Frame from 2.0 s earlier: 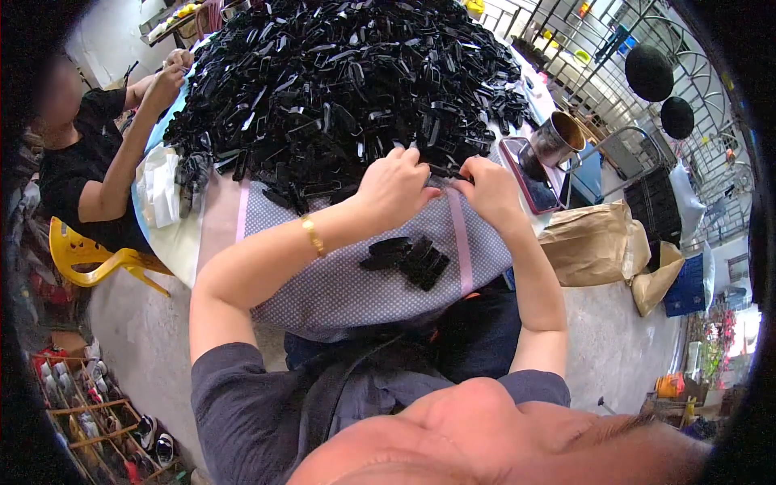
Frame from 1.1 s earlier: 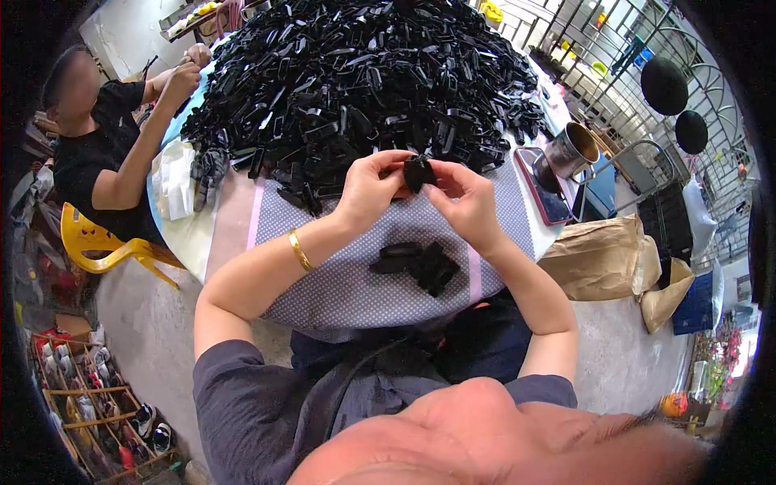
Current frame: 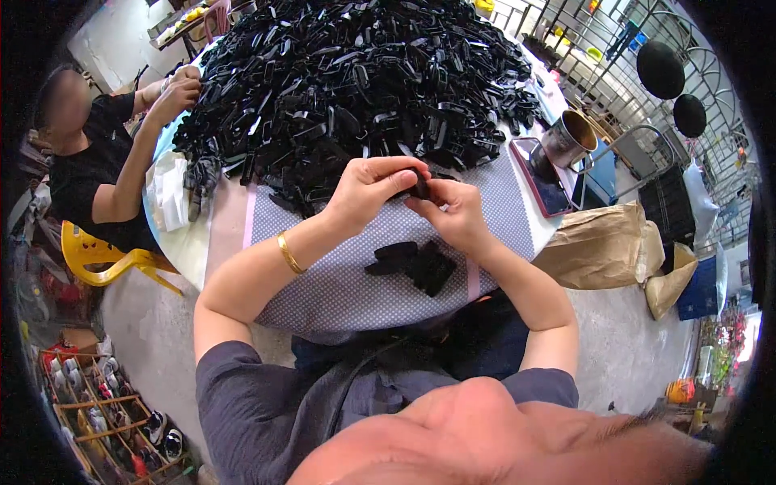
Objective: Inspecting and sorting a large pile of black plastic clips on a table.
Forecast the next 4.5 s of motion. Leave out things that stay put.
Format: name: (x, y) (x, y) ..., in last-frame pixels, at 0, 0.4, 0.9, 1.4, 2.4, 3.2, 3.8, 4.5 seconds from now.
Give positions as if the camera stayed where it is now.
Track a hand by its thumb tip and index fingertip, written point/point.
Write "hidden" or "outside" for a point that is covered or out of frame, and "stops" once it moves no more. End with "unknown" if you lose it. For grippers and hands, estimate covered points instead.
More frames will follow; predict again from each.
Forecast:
black plastic clip: (417, 184) (417, 188) (398, 197) (411, 236) stops
black plastic clip: hidden hidden hidden hidden (411, 179) (409, 180) (418, 183) (428, 228)
left hand: (409, 177)/(422, 173) (406, 171)/(409, 166) (420, 214)/(424, 166) (421, 251)/(427, 231) (397, 175)/(409, 167) (397, 177)/(406, 167) (406, 181)/(417, 168) (390, 186)/(390, 172)
right hand: (409, 206)/(410, 192) (408, 201)/(416, 175) (414, 224)/(405, 200) (447, 182)/(442, 163) (439, 174)/(432, 180) (421, 177)/(412, 178) (410, 198)/(411, 183) (404, 201)/(408, 188)

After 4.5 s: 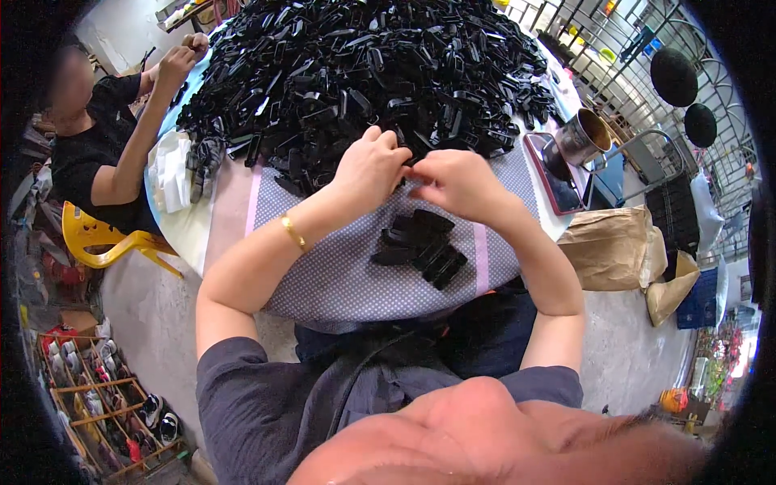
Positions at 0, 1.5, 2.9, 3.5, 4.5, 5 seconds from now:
black plastic clip: hidden (402, 153) (408, 151) (384, 219) stops
left hand: (400, 173)/(401, 159) (394, 160)/(408, 155) (401, 168)/(404, 153) (372, 166)/(362, 154) (389, 149)/(401, 143) (401, 164)/(408, 145)
right hand: (414, 190)/(419, 177) (420, 157)/(424, 139) (421, 167)/(417, 160) (423, 175)/(423, 164) (419, 163)/(407, 151) (424, 156)/(415, 142)

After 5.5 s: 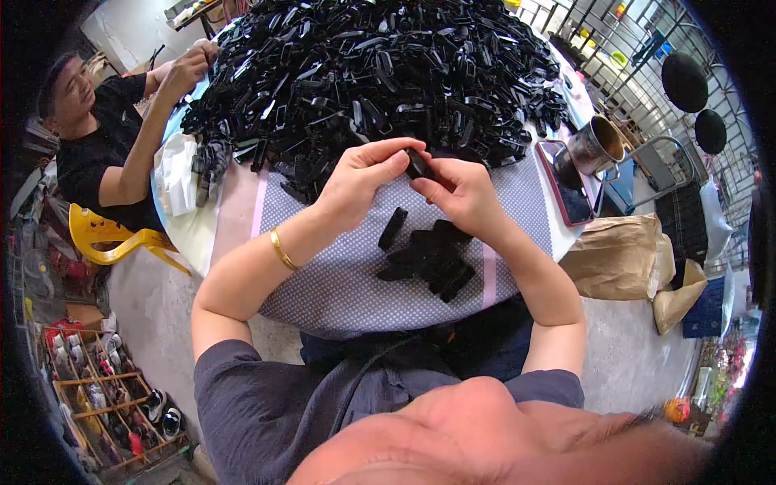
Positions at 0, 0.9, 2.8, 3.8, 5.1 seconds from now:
black plastic clip: (418, 165) (420, 242) stops
black plastic clip: hidden (434, 164) (423, 172) (395, 229) (395, 229)
left hand: (405, 157)/(419, 145) (423, 188)/(425, 156) (415, 172)/(426, 158) (409, 156)/(420, 139) (417, 177)/(422, 156)
right hand: (414, 187)/(418, 174) (443, 171)/(440, 154) (412, 198)/(418, 184) (464, 139)/(467, 116) (441, 161)/(439, 153)

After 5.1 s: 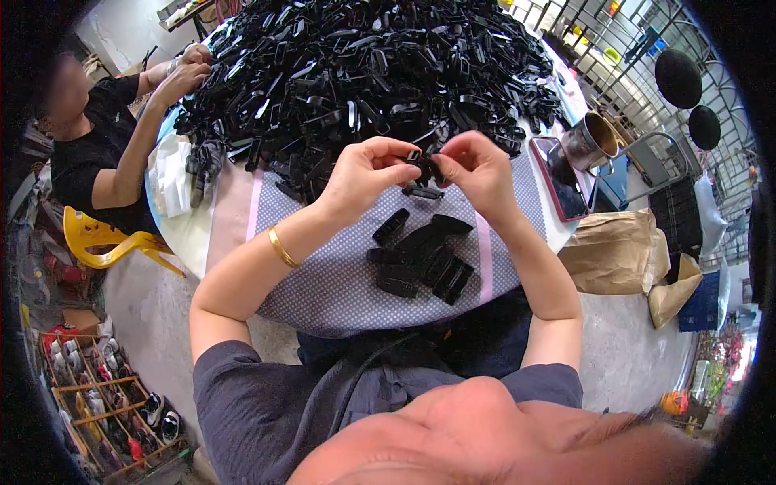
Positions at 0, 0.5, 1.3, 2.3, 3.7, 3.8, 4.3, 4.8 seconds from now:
black plastic clip: (423, 192) (423, 192) (423, 192) (423, 192) (420, 156) (423, 154) (428, 159) (428, 165)
left hand: (412, 175)/(417, 153) (410, 175)/(418, 151) (405, 174)/(416, 152) (411, 154)/(422, 140) (408, 165)/(409, 139) (412, 169)/(415, 142) (413, 166)/(415, 138) (411, 164)/(426, 152)
right hand: (436, 159)/(434, 150) (432, 168)/(434, 161) (433, 168)/(435, 161) (424, 182)/(422, 166) (442, 152)/(432, 147) (446, 147)/(435, 143) (428, 162)/(426, 152) (419, 183)/(426, 167)

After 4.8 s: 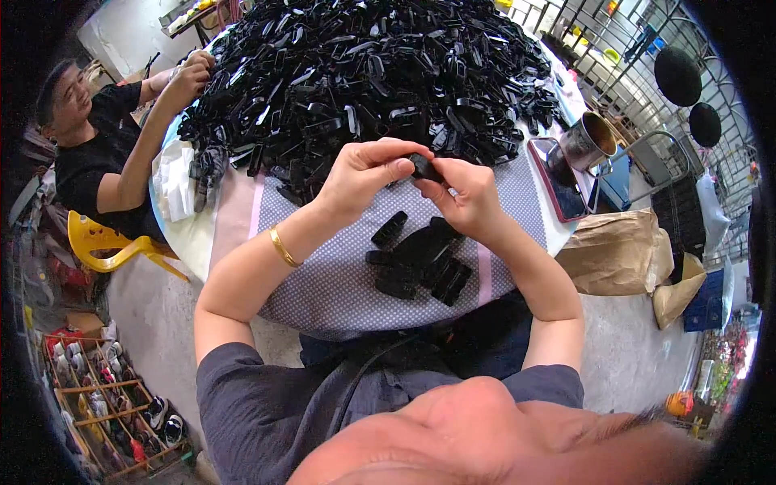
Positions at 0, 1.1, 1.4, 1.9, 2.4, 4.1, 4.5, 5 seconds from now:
black plastic clip: (423, 167) (416, 228) (416, 228) (416, 228) (416, 228) hidden hidden hidden
black plastic clip: hidden hidden (402, 151) (396, 159) (398, 150) (413, 174) (413, 202) (414, 227)
left hand: (408, 167)/(422, 155) (406, 166)/(409, 161) (399, 153)/(405, 145) (389, 152)/(399, 140) (384, 150)/(392, 128) (422, 175)/(427, 163) (423, 171)/(427, 171) (422, 270)/(438, 244)
right hand: (415, 186)/(423, 170) (442, 171)/(446, 159) (411, 171)/(417, 150) (430, 147)/(427, 137) (412, 145)/(405, 143) (399, 207)/(387, 110) (385, 187)/(372, 132) (393, 182)/(406, 168)

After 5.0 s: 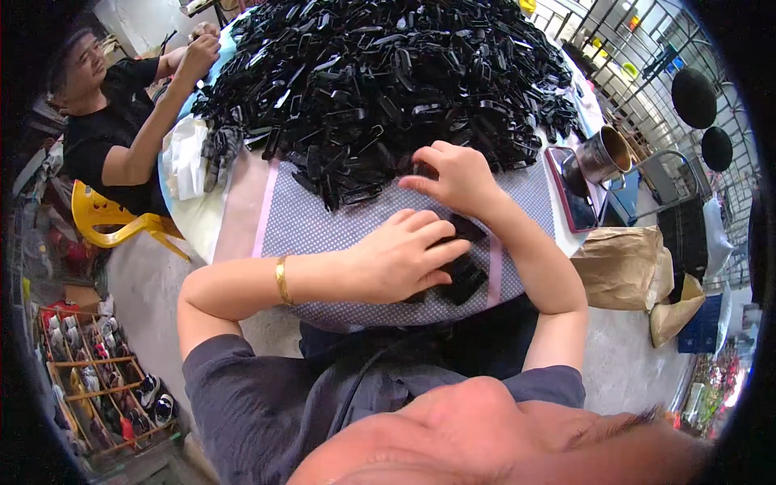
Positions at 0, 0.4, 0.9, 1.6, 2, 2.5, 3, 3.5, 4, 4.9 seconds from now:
black plastic clip: (429, 225) (426, 241) hidden hidden hidden hidden hidden hidden hidden hidden
black plastic clip: hidden hidden (409, 141) (417, 145) (407, 169) hidden hidden hidden hidden hidden
black plastic clip: hidden hidden hidden hidden hidden hidden (403, 156) (423, 154) (414, 148) (406, 163)
left hand: (434, 268)/(452, 244) (370, 181)/(381, 167) (403, 155)/(411, 124) (406, 147)/(417, 129) (399, 164)/(413, 149) (384, 187)/(373, 172) (394, 172)/(393, 144) (403, 141)/(419, 148) (402, 156)/(405, 131) (390, 173)/(401, 138)
right hand: (410, 177)/(424, 164) (437, 161)/(429, 144) (430, 148)/(422, 143) (419, 156)/(420, 142) (407, 189)/(401, 170) (413, 190)/(417, 177) (414, 175)/(412, 148) (416, 172)/(422, 142) (419, 164)/(420, 139) (410, 188)/(412, 171)

